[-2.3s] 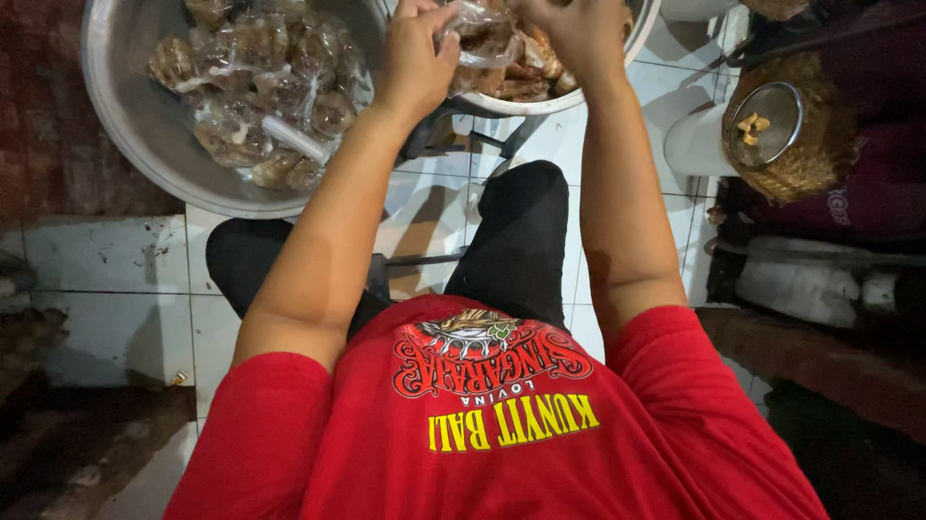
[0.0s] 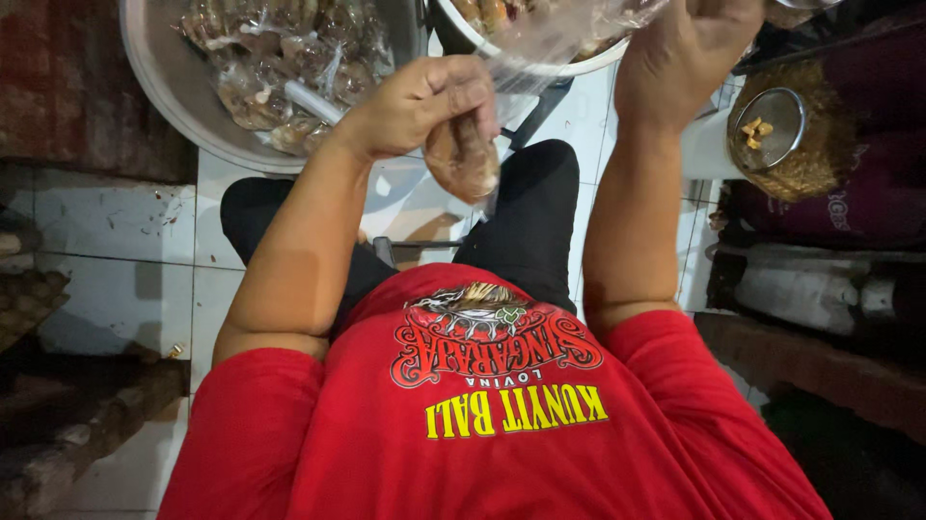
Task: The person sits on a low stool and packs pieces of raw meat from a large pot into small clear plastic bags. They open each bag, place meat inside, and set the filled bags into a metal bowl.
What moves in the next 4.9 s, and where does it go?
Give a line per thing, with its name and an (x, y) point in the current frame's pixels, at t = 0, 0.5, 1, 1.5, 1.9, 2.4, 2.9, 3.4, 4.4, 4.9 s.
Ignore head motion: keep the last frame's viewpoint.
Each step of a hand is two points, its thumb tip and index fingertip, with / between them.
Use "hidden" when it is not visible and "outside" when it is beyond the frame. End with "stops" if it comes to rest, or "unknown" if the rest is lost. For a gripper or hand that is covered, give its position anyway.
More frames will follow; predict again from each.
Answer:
clear plastic bag of meat: (463, 152) (467, 172) (435, 175) (433, 112) (474, 84) (511, 171) (425, 127) (404, 138) (432, 172) (427, 192)
left hand: (477, 94)/(479, 119) (481, 141)/(491, 149) (442, 144)/(442, 166) (422, 119)/(422, 110) (472, 136)/(486, 124) (472, 202)/(485, 191) (429, 155)/(422, 146) (428, 177)/(425, 150) (435, 188)/(424, 175) (431, 197)/(422, 179)
right hand: outside (513, 65)/(494, 55) (502, 157)/(471, 120) (438, 132)/(434, 142) (463, 149)/(444, 144) (478, 145)/(468, 144) (444, 161)/(441, 150) (435, 159)/(429, 141) (447, 175)/(462, 166) (436, 197)/(445, 174)

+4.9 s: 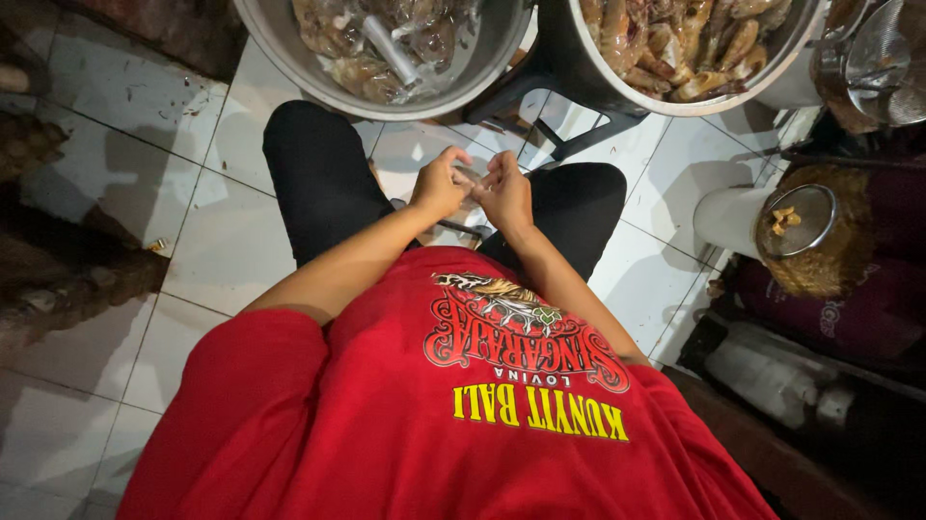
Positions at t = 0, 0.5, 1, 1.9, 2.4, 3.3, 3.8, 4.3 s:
roll of clear plastic bags: (389, 51) (389, 51) (389, 51) (389, 51) (389, 51) (386, 36) (362, 13) (463, 143)
left hand: (469, 187)/(467, 166) (459, 185)/(455, 170) (464, 176)/(454, 164) (469, 176)/(460, 170) (481, 178)/(485, 167) (393, 38)/(374, 30) (386, 29)/(356, 27) (475, 150)/(479, 135)
right hand: (477, 189)/(494, 169) (473, 195)/(478, 173) (467, 185)/(481, 170) (475, 186)/(477, 175) (487, 159)/(492, 158) (518, 198)/(519, 182) (518, 197)/(519, 183) (471, 164)/(479, 156)

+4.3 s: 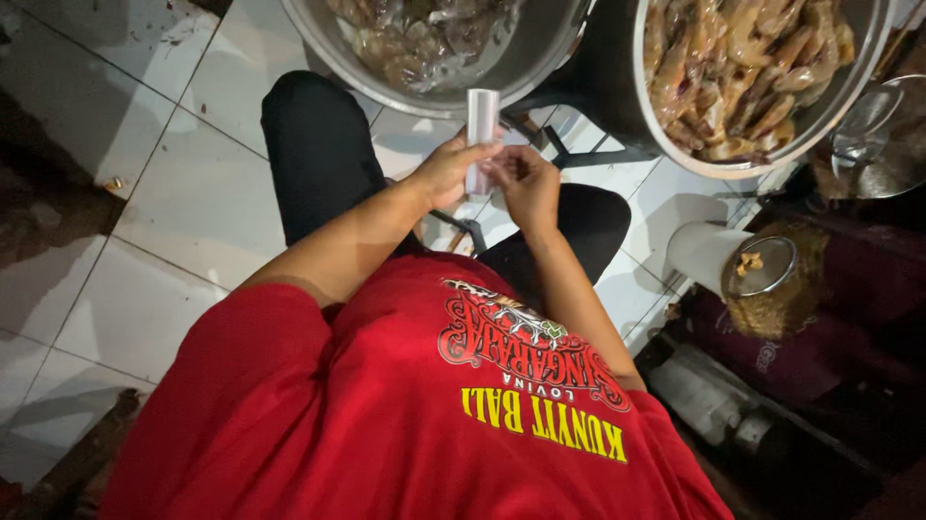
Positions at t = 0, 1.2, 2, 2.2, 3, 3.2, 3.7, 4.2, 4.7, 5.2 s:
roll of clear plastic bags: (482, 140) (426, 12) (440, 23) stops
clear plastic bag: hidden (602, 121) (617, 127) (613, 129) (565, 156) (544, 139) (545, 127) (554, 148) (560, 129) (550, 131)
left hand: (492, 150)/(498, 134) (453, 16)/outside (559, 92)/(563, 21) (560, 101)/(562, 33) (574, 123)/(596, 58) (562, 99)/(579, 42) (538, 79)/(551, 29) (538, 112)/(560, 71) (472, 45)/outside (436, 70)/(443, 31)
right hand: (486, 163)/(496, 156) (678, 154)/(685, 150) (661, 175)/(665, 173) (654, 175)/(660, 173) (540, 217)/(578, 168) (557, 181)/(568, 166) (533, 194)/(599, 146) (517, 214)/(596, 135) (637, 180)/(631, 157) (688, 173)/(695, 165)

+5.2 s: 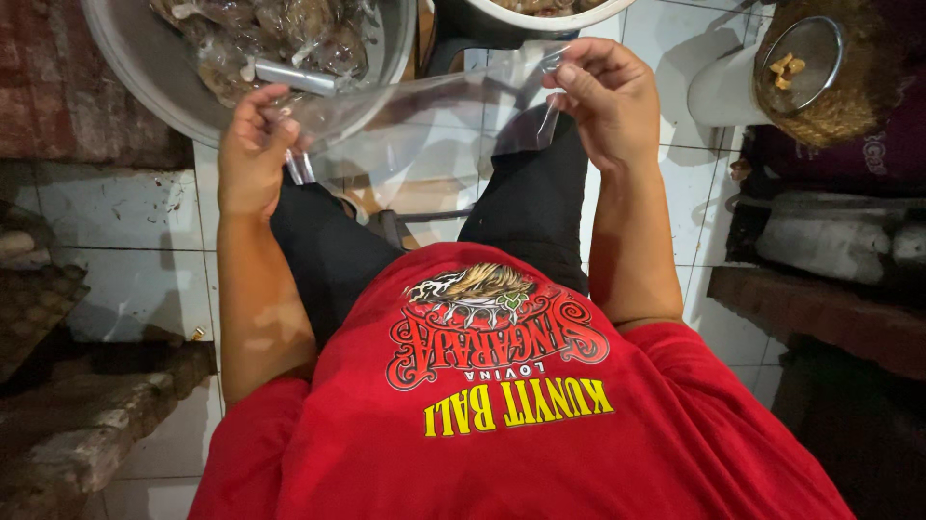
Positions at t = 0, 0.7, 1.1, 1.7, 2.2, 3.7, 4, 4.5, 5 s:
clear plastic bag: (420, 113) (453, 141) (455, 123) (446, 125) (430, 127) (418, 104) (421, 111) (426, 107) (433, 99)
left hand: (298, 124)/(284, 87) (471, 140)/(452, 105) (460, 130)/(453, 127) (420, 110)/(410, 103) (405, 105)/(390, 90) (406, 141)/(401, 102) (414, 145)/(405, 112) (421, 139)/(412, 99) (426, 135)/(419, 95)
right hand: (568, 69)/(571, 56) (469, 134)/(476, 132) (457, 136)/(469, 110) (462, 139)/(459, 101) (463, 125)/(454, 95) unknown

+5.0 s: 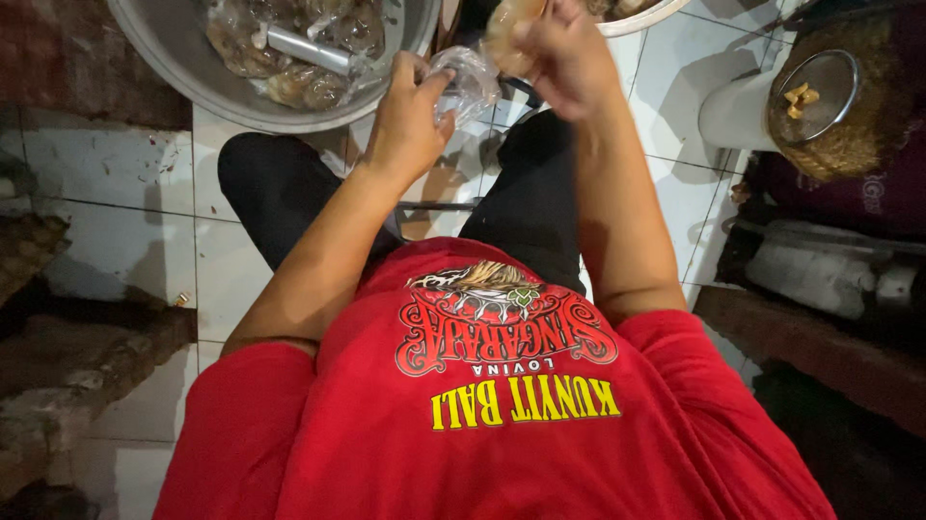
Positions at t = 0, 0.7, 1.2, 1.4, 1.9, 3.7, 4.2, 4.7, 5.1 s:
clear plastic bag: (463, 84) (447, 98) (460, 71) outside outside outside outside outside outside
piece of raw meat: (511, 36) (463, 99) (471, 58) outside outside hidden hidden hidden hidden
left hand: (451, 120)/(449, 77) (467, 124)/(453, 61) (442, 43)/(447, 26) outside outside outside outside outside outside
right hand: (524, 35)/(520, 14) (482, 113)/(456, 78) outside outside outside outside unknown

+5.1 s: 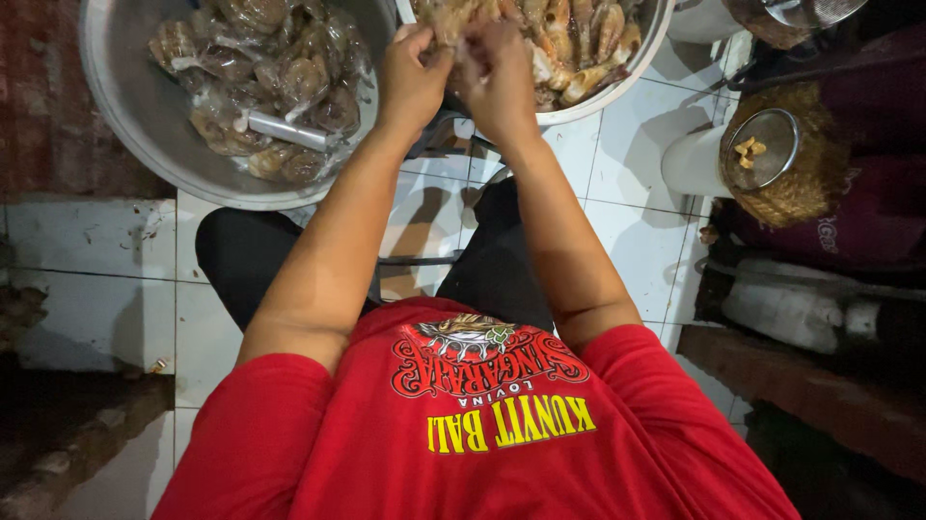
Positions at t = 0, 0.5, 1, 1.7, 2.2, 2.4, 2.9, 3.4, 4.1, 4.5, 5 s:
clear plastic bag: (457, 51) (471, 51) (487, 51) (434, 170) (416, 180) (437, 182) (429, 178) (415, 194) (415, 201) (410, 186) (471, 133)
right hand: (482, 50)/(481, 28) (504, 29)/(510, 18) (530, 22)/(542, 19) (428, 175)/(430, 144) (433, 182)/(434, 162) (518, 118)/(527, 103) (435, 152)/(414, 140) (508, 106)/(502, 72) (482, 168)/(481, 124) (429, 193)/(429, 194) (447, 203)/(435, 196)

